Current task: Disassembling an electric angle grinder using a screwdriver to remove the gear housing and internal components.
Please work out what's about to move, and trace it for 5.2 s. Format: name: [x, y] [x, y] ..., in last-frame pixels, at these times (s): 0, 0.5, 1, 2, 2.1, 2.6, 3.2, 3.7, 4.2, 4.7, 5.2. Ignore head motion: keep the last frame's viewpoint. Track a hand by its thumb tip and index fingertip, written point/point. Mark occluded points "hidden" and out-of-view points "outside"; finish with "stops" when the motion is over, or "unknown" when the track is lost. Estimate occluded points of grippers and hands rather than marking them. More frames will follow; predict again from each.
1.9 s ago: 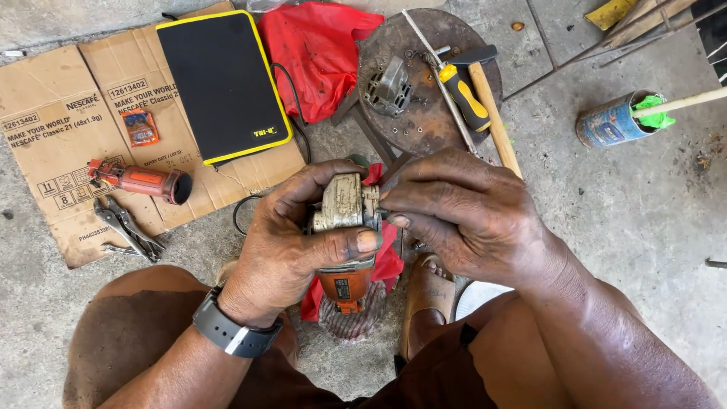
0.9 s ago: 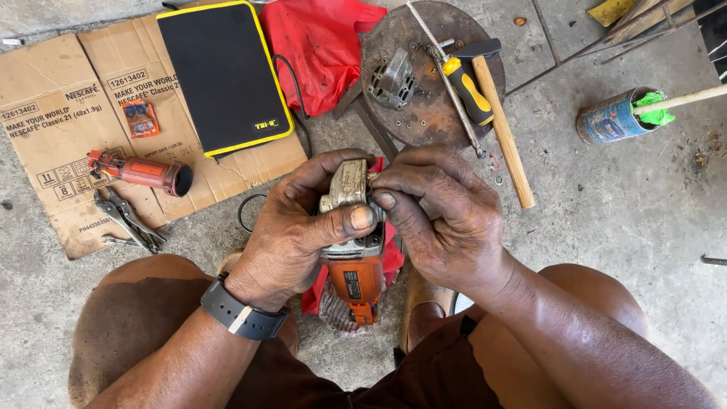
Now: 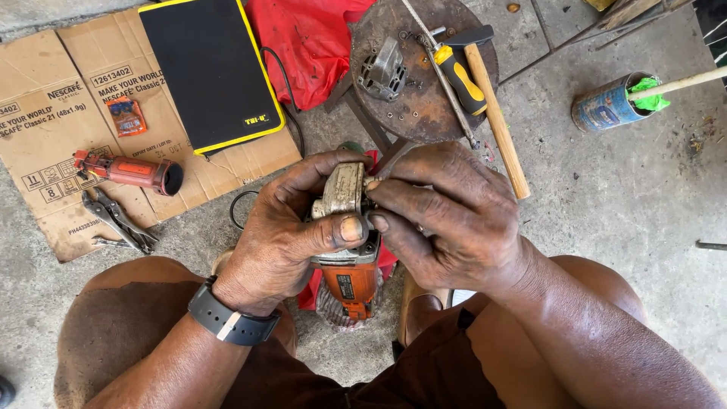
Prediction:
orange angle grinder: [349, 247] [348, 248] [347, 249] [347, 257] [348, 256] [345, 259] [347, 258] [345, 260] [347, 260] [342, 263] [340, 264]
left hand: [359, 228]/[366, 164] [358, 235]/[366, 166] [355, 239]/[366, 166] [354, 242]/[367, 172] [355, 241]/[370, 170] [349, 245]/[369, 173] [352, 245]/[371, 174] [349, 247]/[369, 179] [355, 245]/[371, 181] [352, 249]/[367, 185] [346, 242]/[360, 182]
right hand: [372, 214]/[372, 188] [372, 211]/[376, 199] [378, 219]/[373, 200] [376, 225]/[375, 197] [377, 223]/[377, 205] [375, 237]/[373, 199] [376, 241]/[379, 204] [374, 239]/[375, 208] [375, 235]/[378, 209] [376, 240]/[372, 214] [374, 234]/[374, 200]

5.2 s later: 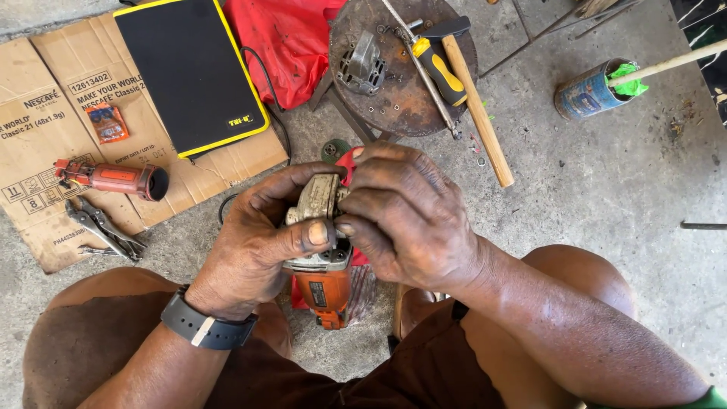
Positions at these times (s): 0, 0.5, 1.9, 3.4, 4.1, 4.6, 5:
orange angle grinder: [321, 256] [289, 237] [329, 231] [348, 234] [344, 240] [354, 249] [355, 249]
small dark screw: hidden [218, 161] [253, 150] [290, 153] [283, 155] [305, 161] [323, 168]
small dark screw: hidden hidden hidden [423, 162] [400, 173] [362, 190] hidden
left hand: [325, 233]/[339, 174] [210, 184]/[257, 127] [252, 187]/[311, 174] [285, 184]/[341, 163] [278, 188]/[342, 182] [298, 194]/[349, 184] [308, 196]/[347, 150]
right hand: [351, 222]/[350, 189] [323, 289]/[303, 256] [406, 92]/[402, 73] [431, 164]/[428, 160] [408, 174]/[402, 168] [373, 192]/[369, 184] [377, 196]/[376, 191]

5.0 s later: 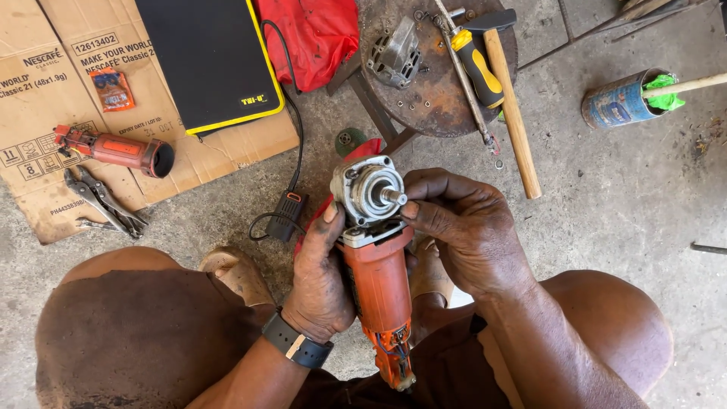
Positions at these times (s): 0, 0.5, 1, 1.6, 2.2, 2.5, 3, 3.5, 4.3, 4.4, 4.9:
orange angle grinder: [378, 267] [379, 269] [379, 269] [378, 287] [379, 295] [385, 294] [383, 281] [383, 275] [378, 271] [378, 268] [371, 261]
small dark screw: [350, 174] [358, 174] [358, 174] [333, 187] [350, 200] [376, 211] hidden hidden hidden hidden hidden
left hand: [333, 207]/[375, 153] [340, 209]/[375, 158] [341, 206]/[375, 151] [320, 218]/[398, 221] [333, 231]/[387, 204] [355, 239]/[398, 197] [377, 251]/[396, 204] [389, 254]/[392, 202] [392, 246]/[388, 203] [392, 244]/[388, 202] [385, 239]/[380, 197]
right hand: [406, 209]/[404, 202] [403, 210]/[407, 206] [411, 204]/[413, 201] [444, 200]/[439, 187] [448, 198]/[451, 187] [444, 201]/[443, 190] [444, 204]/[449, 203] [442, 203]/[445, 209] [445, 195]/[442, 202] [445, 195]/[442, 202] [438, 184]/[433, 188]

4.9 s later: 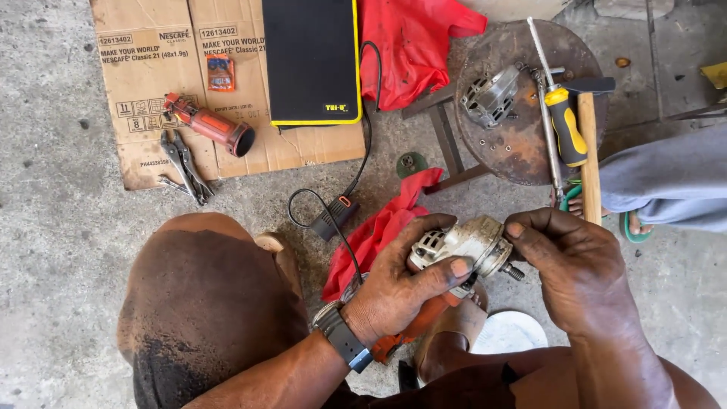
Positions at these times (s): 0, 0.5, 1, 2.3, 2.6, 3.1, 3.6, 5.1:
orange angle grinder: [437, 284] [441, 292] [434, 280] [434, 281] [430, 281] [427, 276] stops
left hand: [461, 266]/[455, 226] [464, 274]/[456, 227] [458, 267]/[451, 222] [455, 271]/[447, 219] [454, 270]/[446, 219] [449, 266]/[440, 216] stops
right hand: [512, 228]/[505, 231] [513, 236]/[506, 235] [515, 226]/[510, 252] [512, 221]/[504, 239] [505, 224]/[500, 227] [502, 219]/[497, 232] [499, 223]/[495, 232] [494, 233]/[490, 230]

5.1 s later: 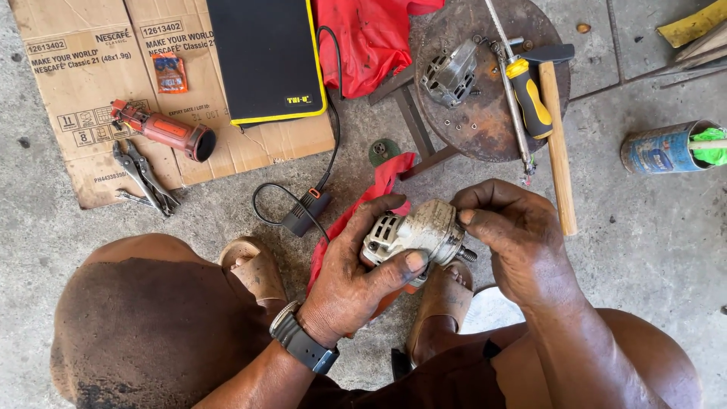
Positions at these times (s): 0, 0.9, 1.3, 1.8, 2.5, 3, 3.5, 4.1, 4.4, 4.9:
orange angle grinder: [398, 265] [388, 254] [389, 253] [388, 251] [366, 247] [357, 289] [351, 316] [364, 221] [348, 256] [397, 277]
left hand: [418, 259]/[408, 205] [406, 248]/[397, 196] [405, 245]/[399, 196] [404, 242]/[394, 195] [359, 246]/[362, 221] unknown
right hand: [464, 216]/[460, 213] [448, 201]/[444, 215] [448, 199]/[442, 211] [443, 197]/[443, 211] [412, 203]/[416, 204] [419, 197]/[418, 208] [428, 198]/[420, 216] [419, 171]/[416, 183] [481, 92]/[481, 80] [487, 100]/[481, 88]

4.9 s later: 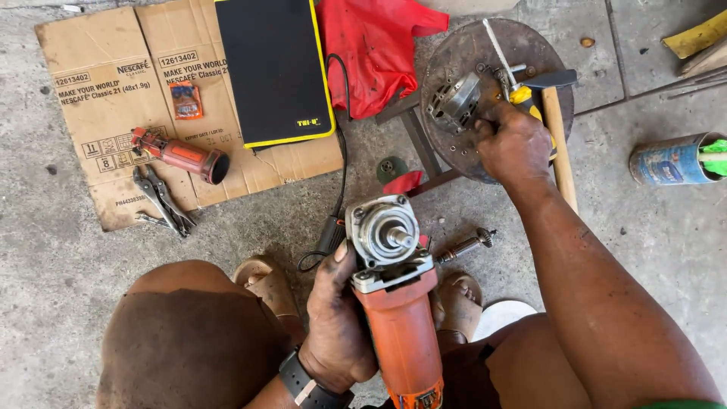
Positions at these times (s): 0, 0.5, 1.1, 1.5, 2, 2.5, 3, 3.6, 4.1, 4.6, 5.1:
orange angle grinder: [398, 312] [424, 288] [402, 276] [404, 268] [401, 264] [401, 256] [401, 254] [396, 255] stops
small dark screw: [359, 212] [411, 152] [380, 166] [373, 156] [375, 155] [394, 164] [402, 166] [401, 165] [406, 169] [407, 172] [400, 168]
small dark screw: [401, 200] [468, 151] [426, 160] [418, 150] [419, 149] [428, 152] [433, 153] [429, 155] [434, 161] [432, 163] [426, 159]
small dark screw: hidden hidden [515, 177] [490, 188] [456, 204] hidden hidden hidden hidden hidden hidden
left hand: [345, 246]/[380, 221] [384, 194]/[451, 214] [361, 199]/[421, 213] [354, 190]/[420, 206] [355, 190]/[415, 200] [373, 198]/[409, 171] [379, 198]/[408, 178] [378, 196]/[417, 169] [381, 202]/[410, 176] [381, 205]/[408, 177] [379, 201]/[407, 166]
right hand: [484, 123]/[478, 112] [555, 122]/[574, 115] [512, 190]/[538, 168] [495, 197]/[516, 184] [461, 214]/[471, 197] [437, 210]/[444, 197] [441, 210]/[441, 204] [439, 206]/[438, 199] [440, 206]/[440, 205] [431, 214]/[435, 205] [438, 210]/[432, 200]

